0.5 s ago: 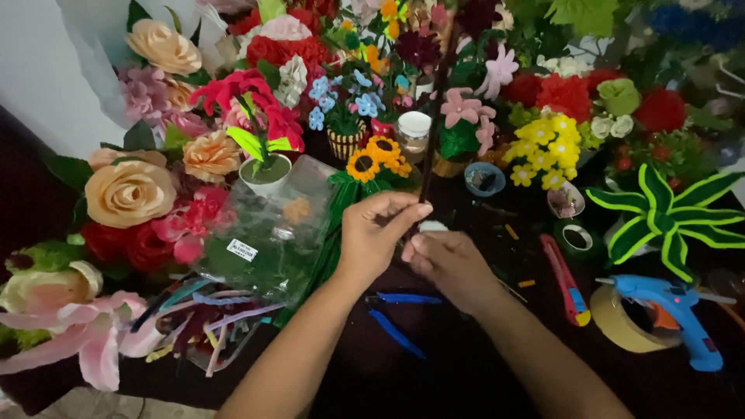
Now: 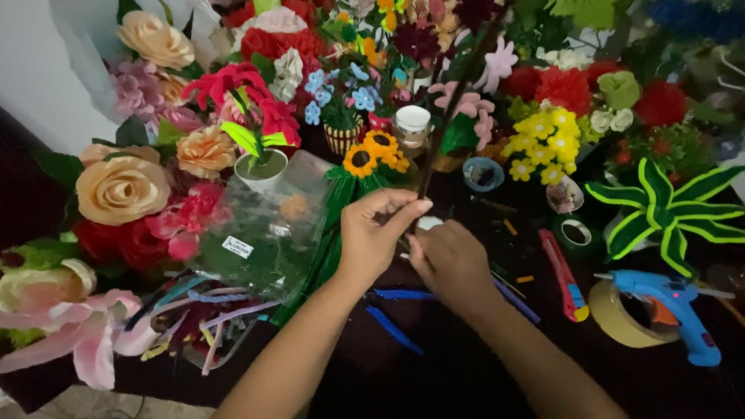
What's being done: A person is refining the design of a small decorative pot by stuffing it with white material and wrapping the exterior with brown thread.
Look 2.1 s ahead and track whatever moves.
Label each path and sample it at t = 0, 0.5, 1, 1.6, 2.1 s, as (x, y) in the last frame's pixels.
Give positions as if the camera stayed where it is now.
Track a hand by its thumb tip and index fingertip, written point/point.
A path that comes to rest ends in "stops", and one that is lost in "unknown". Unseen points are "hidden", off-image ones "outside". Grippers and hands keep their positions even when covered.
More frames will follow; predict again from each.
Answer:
long brown pipe cleaner stem: (445, 122) (422, 120) (434, 121) (434, 123) (424, 122)
left hand: (431, 206)/(424, 200) (422, 202)/(418, 200) (422, 201)/(416, 199) (424, 201)/(419, 197) (417, 199)/(415, 191)

